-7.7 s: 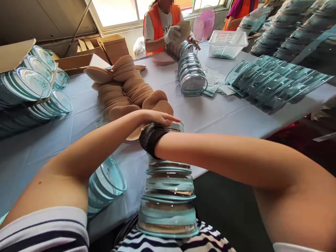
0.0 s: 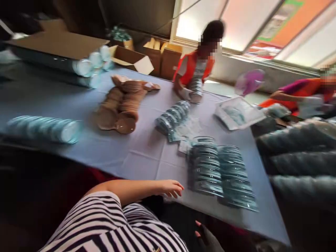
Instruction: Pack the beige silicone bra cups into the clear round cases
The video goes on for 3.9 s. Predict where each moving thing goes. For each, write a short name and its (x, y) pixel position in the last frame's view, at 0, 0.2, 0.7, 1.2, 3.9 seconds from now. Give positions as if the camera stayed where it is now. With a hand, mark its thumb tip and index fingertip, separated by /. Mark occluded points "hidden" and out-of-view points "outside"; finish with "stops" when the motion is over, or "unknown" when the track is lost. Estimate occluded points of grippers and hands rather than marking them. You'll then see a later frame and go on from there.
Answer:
stack of clear round cases: (43, 130) (43, 130) (43, 130) (54, 133) (89, 146)
beige silicone bra cup pair: (116, 122) (116, 122) (116, 122) (116, 122) (58, 127)
left hand: (183, 193)/(183, 192) (126, 177)/(128, 179) (14, 135)/(12, 137) (0, 119)/(21, 122) (60, 122)/(63, 125)

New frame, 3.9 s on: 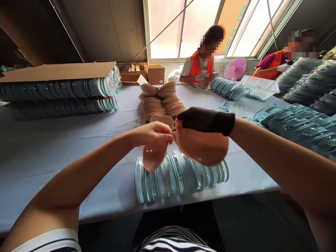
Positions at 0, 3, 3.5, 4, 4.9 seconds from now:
beige silicone bra cup pair: (181, 143) (129, 148) (129, 146) (127, 146) (182, 155)
small white sachet: hidden hidden hidden (131, 119) (184, 158)
left hand: (175, 135)/(172, 141) (118, 139)/(132, 140) (128, 146)/(131, 143) (122, 140)/(130, 140) (188, 163)/(179, 151)
right hand: (177, 128)/(177, 131) (128, 131)/(128, 133) unknown

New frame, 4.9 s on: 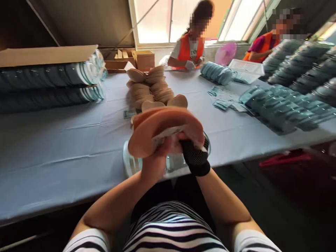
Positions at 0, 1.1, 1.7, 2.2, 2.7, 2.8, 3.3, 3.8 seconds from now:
stack of clear round cases: (168, 160) (162, 164) (161, 166) (164, 169) (164, 165) (165, 165) (169, 167) (163, 156)
beige silicone bra cup pair: (165, 131) (219, 144) (208, 142) (210, 144) (208, 140) (207, 143) (207, 147) (197, 140)
left hand: (171, 137)/(163, 128) (202, 145)/(201, 139) (203, 150)/(204, 147) (204, 153)/(204, 146) (202, 156)/(207, 149) (202, 156)/(205, 149) (210, 148)/(202, 147) (190, 127)/(191, 127)
right hand: (179, 134)/(174, 120) (224, 159)/(235, 149) (211, 148)/(214, 140) (213, 148)/(214, 147) (208, 147)/(205, 147) (206, 150)/(204, 149) (223, 140)/(217, 137) (210, 133)/(208, 129)

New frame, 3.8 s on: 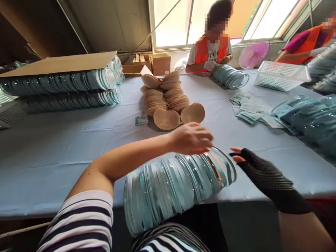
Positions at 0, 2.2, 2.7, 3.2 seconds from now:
beige silicone bra cup pair: (180, 116) (184, 162) (171, 159) (160, 151)
left hand: (208, 150)/(209, 148) (176, 145)/(173, 152) (173, 147)/(170, 150) unknown
right hand: (233, 157)/(229, 150) (178, 125)/(187, 130) (179, 130)/(173, 131) (164, 160)/(156, 137)

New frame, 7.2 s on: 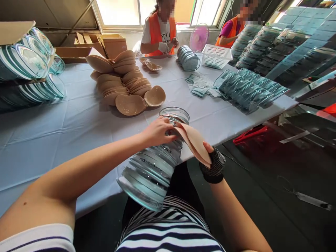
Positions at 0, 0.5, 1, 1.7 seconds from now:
beige silicone bra cup pair: (193, 143) (183, 139) (178, 134) (177, 137)
left hand: (178, 138)/(176, 136) (177, 145)/(184, 118) (175, 146)/(181, 123) (177, 140)/(174, 138)
right hand: (197, 151)/(197, 142) (186, 145)/(184, 132) unknown

